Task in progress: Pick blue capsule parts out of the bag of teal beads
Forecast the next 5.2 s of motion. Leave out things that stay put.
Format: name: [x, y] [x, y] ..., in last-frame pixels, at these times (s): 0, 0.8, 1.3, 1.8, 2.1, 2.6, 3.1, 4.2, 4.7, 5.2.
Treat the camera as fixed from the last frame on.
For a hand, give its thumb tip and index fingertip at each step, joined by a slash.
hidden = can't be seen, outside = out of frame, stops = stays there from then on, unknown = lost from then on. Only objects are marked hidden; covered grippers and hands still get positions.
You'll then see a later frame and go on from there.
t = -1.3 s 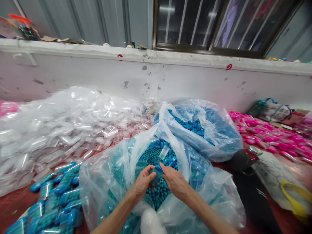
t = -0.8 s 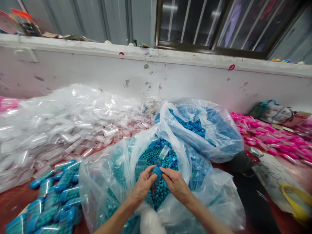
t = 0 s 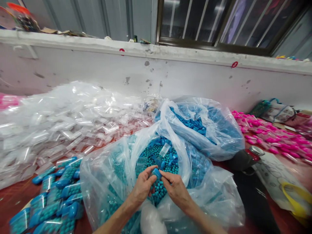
clear capsule with blue cap and teal beads: [156, 175] [154, 179] [153, 185] hidden hidden hidden hidden hidden hidden hidden
clear capsule with blue cap and teal beads: hidden hidden hidden [144, 180] [147, 175] [153, 170] [159, 165] [146, 174] [150, 174] [153, 176]
left hand: [159, 175]/[157, 168] [159, 178]/[156, 165] [156, 179]/[157, 175] unknown
right hand: [162, 177]/[155, 173] [152, 199]/[154, 167] [144, 200]/[151, 172] [149, 178]/[148, 174] [147, 178]/[145, 173] [162, 162]/[159, 155] [163, 167]/[159, 159] [166, 163]/[163, 161] [158, 169]/[155, 170] [158, 175]/[152, 170]

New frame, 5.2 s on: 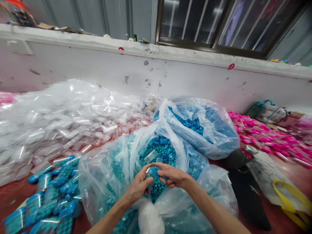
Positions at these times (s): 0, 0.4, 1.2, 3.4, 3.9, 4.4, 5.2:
clear capsule with blue cap and teal beads: [151, 157] [151, 157] [151, 157] hidden [161, 156] [160, 161] [156, 173]
left hand: [155, 177]/[154, 166] [156, 180]/[158, 172] [156, 175]/[154, 165] unknown
right hand: [157, 173]/[151, 168] [156, 178]/[149, 173] [148, 197]/[151, 165] [167, 153]/[170, 151] [171, 156]/[167, 156] [166, 157]/[161, 154] [162, 175]/[158, 167]

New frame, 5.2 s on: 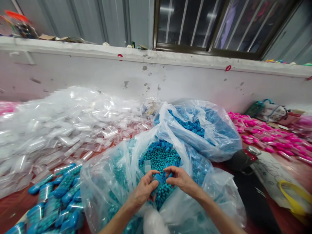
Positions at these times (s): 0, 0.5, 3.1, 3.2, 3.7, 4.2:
plastic bag of teal beads: [156, 186] [156, 186] [155, 173] [154, 178] [165, 172] [174, 171]
black fabric pouch: [253, 198] [253, 198] [253, 198] [253, 198] [252, 187] [226, 203]
left hand: [161, 179]/[160, 174] [159, 176]/[159, 168] [163, 165]/[162, 163] [177, 199]/[175, 190] [182, 166]/[177, 167] [201, 158]/[192, 155]
right hand: [165, 180]/[161, 171] [153, 200]/[156, 168] [204, 148]/[202, 150] [211, 166]/[210, 167] [241, 186]/[251, 183] [210, 200]/[210, 192]

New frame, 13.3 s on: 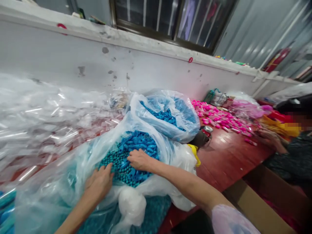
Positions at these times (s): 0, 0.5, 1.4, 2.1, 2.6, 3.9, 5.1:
clear capsule with blue cap and teal beads: hidden hidden [138, 161] [124, 162] hidden [131, 170] [132, 169]
plastic bag of teal beads: [115, 179] [125, 182] stops
left hand: [112, 170]/[112, 163] [130, 165]/[129, 155] [134, 166]/[134, 158] [123, 166]/[126, 165] [142, 177]/[141, 174] [136, 169]/[133, 168] [133, 167]/[133, 162]
right hand: [130, 162]/[129, 162] [140, 144]/[136, 142] [142, 163]/[138, 154] [144, 150]/[141, 147] [151, 165]/[149, 167] [143, 163]/[141, 161] [139, 168]/[137, 157]

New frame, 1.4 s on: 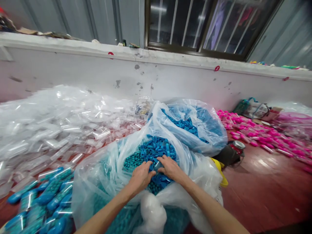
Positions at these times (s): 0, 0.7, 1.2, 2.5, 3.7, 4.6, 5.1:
clear capsule with blue cap and teal beads: [156, 166] [145, 165] hidden [150, 174] [152, 173] [151, 181] [138, 176]
left hand: [153, 171]/[154, 163] [144, 168]/[146, 168] [160, 185]/[159, 181] [155, 173]/[152, 172] [154, 171]/[153, 167] [155, 177]/[155, 172] [136, 175]/[137, 170]
right hand: [161, 170]/[157, 160] [164, 157]/[161, 153] [169, 175]/[167, 176] [162, 170]/[160, 168] [159, 174]/[157, 162] [149, 194]/[150, 170] [148, 196]/[148, 168]

